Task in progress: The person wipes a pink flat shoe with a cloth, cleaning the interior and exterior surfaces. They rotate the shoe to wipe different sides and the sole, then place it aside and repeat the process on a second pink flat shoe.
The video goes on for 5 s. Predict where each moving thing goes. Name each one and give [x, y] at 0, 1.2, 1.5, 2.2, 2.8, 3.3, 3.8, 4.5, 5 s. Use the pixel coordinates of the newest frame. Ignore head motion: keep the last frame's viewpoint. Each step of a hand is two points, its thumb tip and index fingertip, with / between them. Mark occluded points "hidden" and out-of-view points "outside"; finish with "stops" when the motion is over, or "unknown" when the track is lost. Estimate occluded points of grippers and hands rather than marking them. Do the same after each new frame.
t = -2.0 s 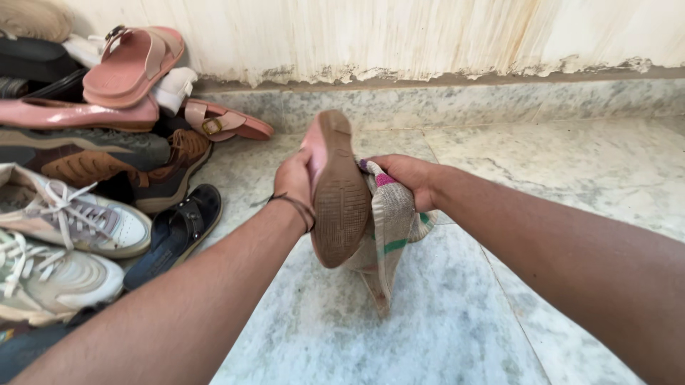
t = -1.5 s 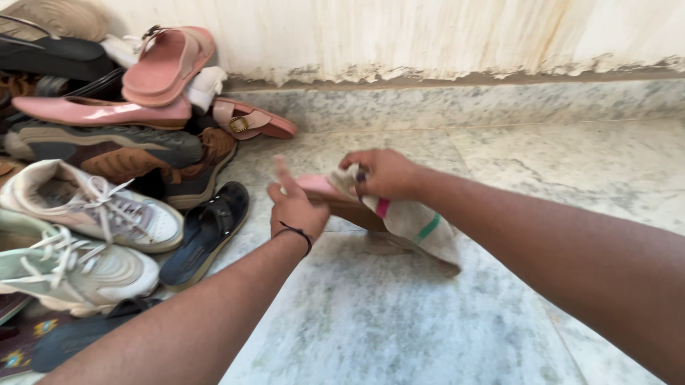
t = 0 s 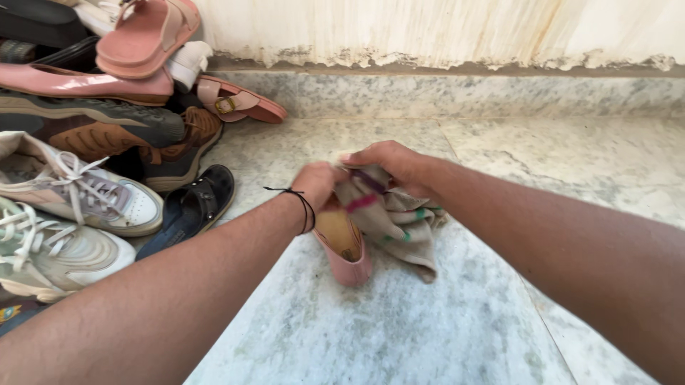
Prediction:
pink flat shoe: [341, 235] [338, 224] [343, 223] [356, 204] [366, 186] [350, 190] [371, 205] [325, 217] [338, 206]
beige striped cloth: [394, 217] [404, 206] [405, 208] [415, 222] [414, 202] [403, 203] [426, 257] [397, 213] [394, 206]
left hand: [349, 171]/[350, 176] [302, 188]/[301, 180] [316, 185]/[314, 193] [306, 115]/[339, 138] [292, 93]/[345, 119] [290, 90]/[337, 107] [303, 119]/[345, 147] [313, 114]/[311, 134] [334, 111]/[320, 129]
right hand: [347, 161]/[350, 170] [338, 209]/[341, 206] [344, 211]/[344, 198] [344, 177]/[328, 169] [331, 147]/[329, 133] [331, 160]/[307, 143] [341, 157]/[346, 160] [382, 139]/[381, 142] [352, 126]/[359, 147]

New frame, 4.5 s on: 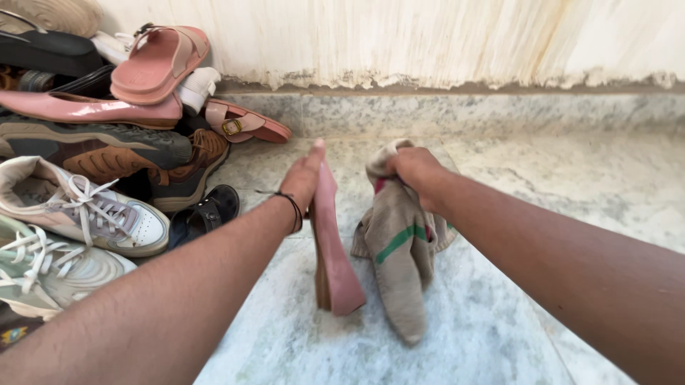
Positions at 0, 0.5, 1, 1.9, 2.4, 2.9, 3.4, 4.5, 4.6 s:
pink flat shoe: [331, 241] [343, 230] [365, 227] [350, 242] [359, 225] [354, 204] [366, 227] [354, 180] [351, 177]
beige striped cloth: [401, 237] [398, 232] [406, 251] [405, 244] [401, 235] [425, 259] [440, 252] [405, 233] [400, 234]
left hand: [319, 141]/[317, 158] [339, 138]/[325, 154] [316, 108]/[351, 131] [362, 120]/[373, 147] [314, 127]/[329, 144] [293, 135]/[301, 149] [356, 210]/[338, 203] [346, 174]/[330, 195] [347, 173]/[332, 196]
right hand: [386, 165]/[385, 167] [357, 154]/[364, 173] [340, 119]/[345, 122] [371, 115]/[347, 151] [353, 146]/[342, 180] [374, 213]/[358, 196] [392, 208]/[359, 182] [367, 170]/[362, 181] [365, 175]/[361, 187]

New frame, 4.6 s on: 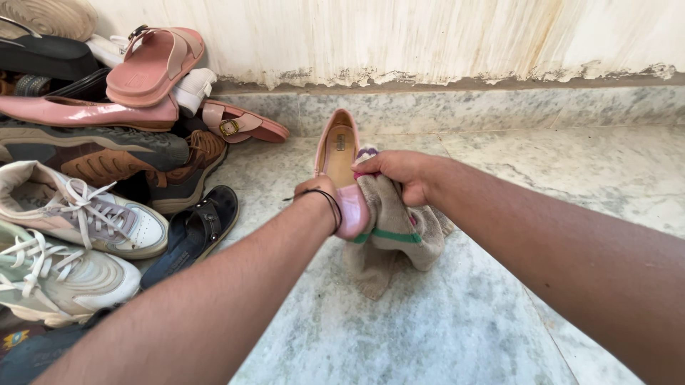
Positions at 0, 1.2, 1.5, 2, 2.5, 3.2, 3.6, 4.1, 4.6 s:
pink flat shoe: [342, 171] [334, 191] [342, 172] [354, 201] [350, 208] [355, 198] [333, 179] [333, 205] [335, 198]
beige striped cloth: [393, 227] [378, 243] [386, 220] [399, 225] [401, 222] [410, 217] [382, 237] [399, 243] [398, 205]
left hand: [339, 167]/[324, 190] [334, 146]/[354, 158] [335, 133]/[357, 144] [372, 160]/[376, 170] [366, 174]/[370, 187] [355, 159]/[369, 175] [319, 156]/[331, 162] [323, 183]/[327, 193] [324, 175]/[332, 179]
right hand: [356, 169]/[352, 181] [352, 163]/[342, 140] [363, 141]/[355, 128] [383, 145]/[385, 129] [382, 144]/[379, 134] [399, 134]/[378, 145] [354, 173]/[341, 191] [390, 274]/[378, 209] [389, 230]/[369, 184]

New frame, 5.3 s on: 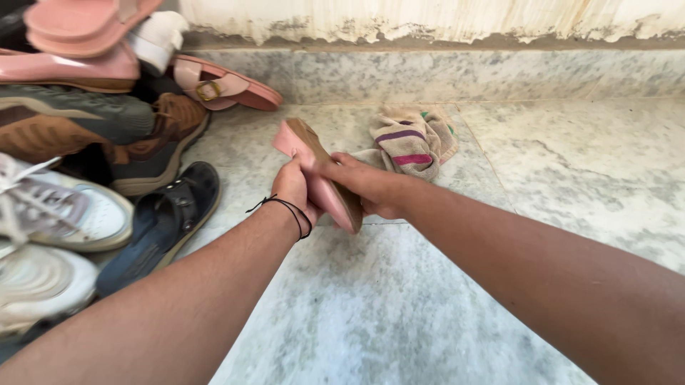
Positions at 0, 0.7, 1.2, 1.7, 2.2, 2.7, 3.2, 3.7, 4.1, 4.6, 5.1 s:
pink flat shoe: [318, 174] [340, 192] [342, 182] [331, 166] [319, 154] [316, 151] [323, 140] [468, 54] outside outside outside
left hand: [297, 152]/[317, 159] [316, 180]/[312, 184] [317, 187]/[322, 181] [317, 168]/[310, 153] [298, 149]/[292, 144] [298, 160]/[295, 132] [303, 136]/[299, 121] [430, 20]/[428, 27] outside outside outside
right hand: [320, 168]/[323, 167] [334, 210]/[344, 185] [331, 198]/[346, 172] [357, 106]/[349, 145] [314, 127]/[332, 115] [330, 160]/[317, 128] [348, 104]/[353, 113] [498, 34]/[490, 38] outside outside outside

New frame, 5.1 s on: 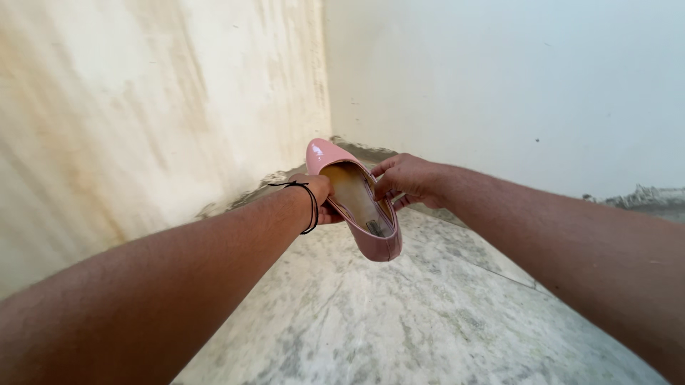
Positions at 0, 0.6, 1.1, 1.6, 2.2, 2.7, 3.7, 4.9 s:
pink flat shoe: [354, 199] [350, 197] [347, 215] [348, 211] [337, 198] [344, 195] hidden [275, 294]
left hand: [332, 189]/[339, 189] [329, 197]/[334, 197] [327, 209]/[332, 215] [345, 220]/[346, 212] [335, 213]/[338, 196] [336, 205]/[337, 195] [301, 190]/[287, 164] outside
right hand: [374, 194]/[367, 184] [374, 200]/[358, 184] [368, 208]/[359, 200] [361, 206]/[356, 191] [353, 207]/[352, 204] [359, 195]/[355, 192] [310, 191]/[313, 164] outside

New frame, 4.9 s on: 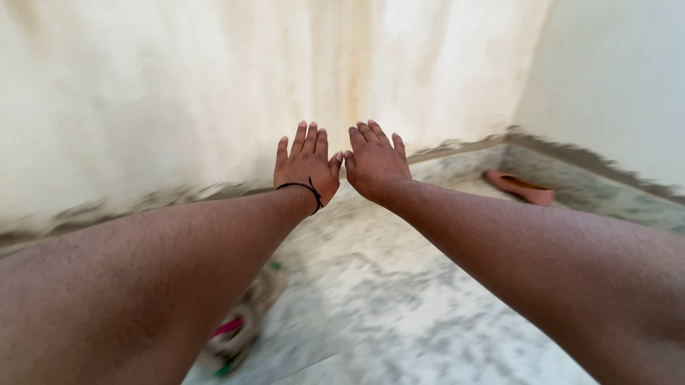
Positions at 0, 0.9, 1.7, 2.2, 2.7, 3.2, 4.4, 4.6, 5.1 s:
beige striped cloth: [238, 324] [238, 324] [238, 324] [238, 324] [238, 324] [238, 324] [266, 308] [271, 304] [274, 302]
pink flat shoe: hidden outside outside outside outside outside [222, 319] [225, 326] [227, 306]
left hand: [337, 155]/[321, 131] outside outside outside outside outside [230, 251]/[228, 273] [236, 260]/[240, 290] [234, 237]/[239, 255]
right hand: [352, 154]/[356, 129] [33, 250]/[31, 206] outside outside outside outside [272, 315]/[267, 276] [269, 317]/[273, 295] [260, 255]/[258, 255]

